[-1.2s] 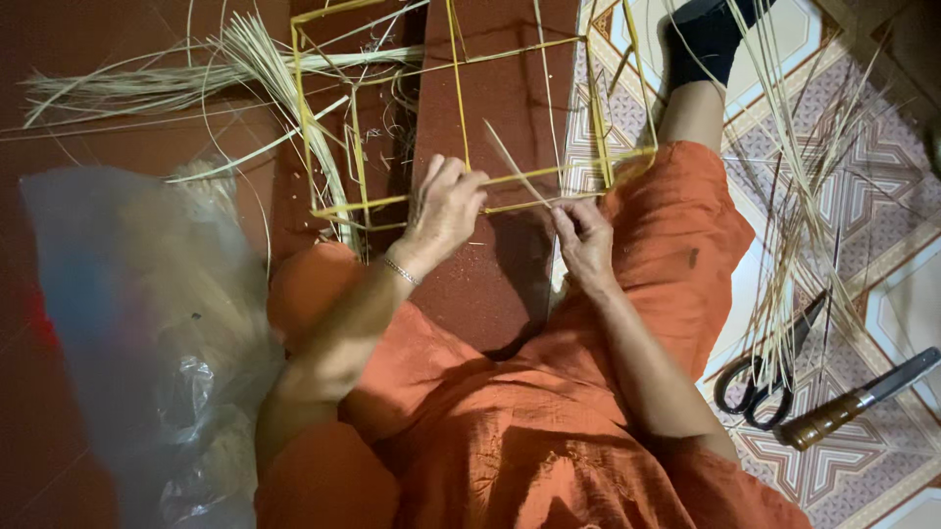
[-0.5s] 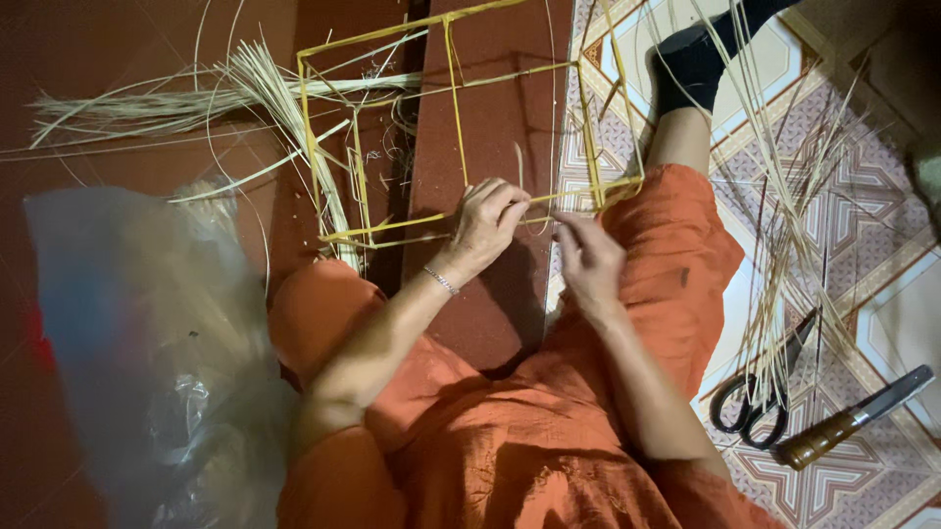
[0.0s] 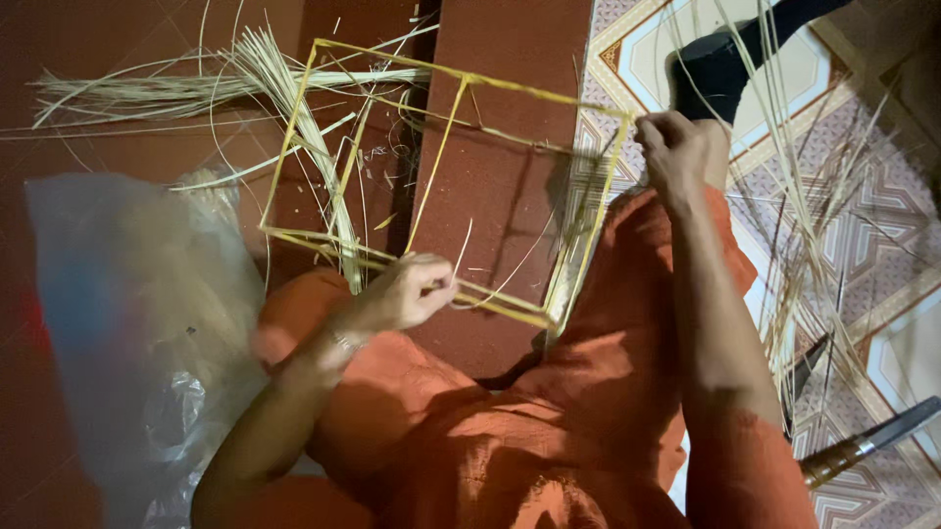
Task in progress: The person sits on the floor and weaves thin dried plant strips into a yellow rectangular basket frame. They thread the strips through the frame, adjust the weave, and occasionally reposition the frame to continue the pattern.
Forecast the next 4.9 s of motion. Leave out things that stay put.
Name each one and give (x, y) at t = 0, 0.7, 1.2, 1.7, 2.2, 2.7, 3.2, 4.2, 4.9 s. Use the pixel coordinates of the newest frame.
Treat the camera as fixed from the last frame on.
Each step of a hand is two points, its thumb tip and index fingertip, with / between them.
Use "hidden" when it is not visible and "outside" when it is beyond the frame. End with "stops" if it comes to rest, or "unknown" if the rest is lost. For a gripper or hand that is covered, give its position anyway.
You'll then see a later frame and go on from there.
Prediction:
yellow rectangular basket frame: (445, 179) (443, 197) (440, 196) (440, 196) (436, 189) (431, 178) (429, 177) (423, 179) (413, 195)
single thin plant strip: (541, 238) (536, 249) (527, 269) (528, 256) (531, 247) (526, 234) (521, 233) (528, 222) (554, 180)
left hand: (455, 291)/(442, 299) (438, 314)/(438, 302) (383, 336)/(381, 336) (404, 346)/(403, 331) (420, 312)/(428, 303) (444, 307)/(446, 300) (453, 295)/(453, 295) (449, 291)/(455, 288) (457, 335)/(450, 315)
right hand: (643, 120)/(640, 121) (581, 135)/(591, 132) (578, 146)/(597, 143) (591, 138)/(588, 135) (600, 119)/(589, 116) (601, 91)/(586, 81) (565, 102)/(565, 101) (563, 106)/(563, 105) (632, 89)/(631, 96)

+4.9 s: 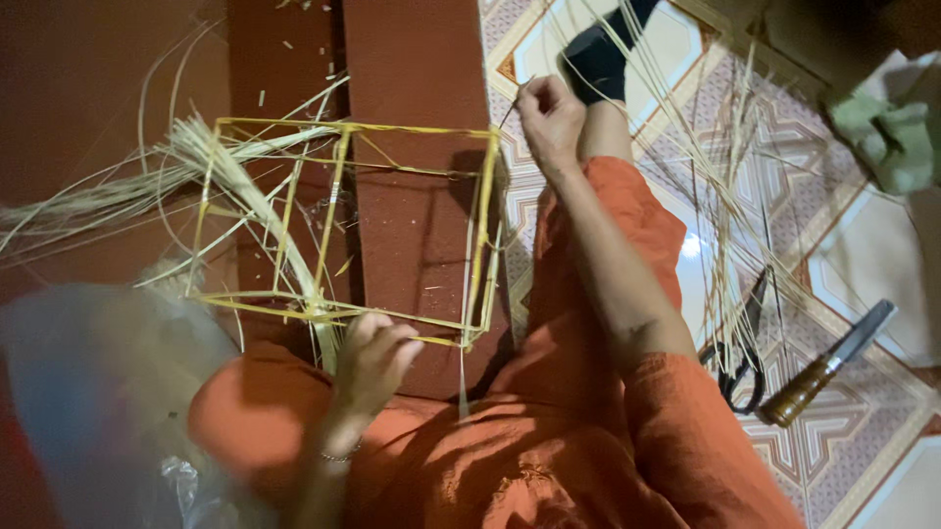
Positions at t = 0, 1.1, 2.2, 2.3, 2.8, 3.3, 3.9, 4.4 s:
yellow rectangular basket frame: (350, 228) (381, 226) (376, 217) (376, 212) (393, 169) (386, 162) stops
single thin plant strip: (482, 184) (792, 248) hidden hidden hidden hidden hidden hidden
small bunch of long pale plant strips: (679, 125) (679, 125) (679, 125) (681, 112) (609, 86) (312, 164) (248, 174) (263, 222)
left hand: (425, 346)/(413, 330) (472, 345)/(463, 325) (474, 340)/(472, 317) (470, 320)/(477, 307) (511, 242)/(506, 208) (391, 168)/(404, 164) (379, 191)/(409, 193) (314, 188)/(329, 175)
right hand: (525, 88)/(527, 94) (793, 265)/(792, 271) (689, 148)/(690, 148) (694, 137)/(694, 141) (630, 130)/(613, 119) (442, 224)/(433, 230) (424, 223)/(414, 241) (484, 243)/(446, 265)

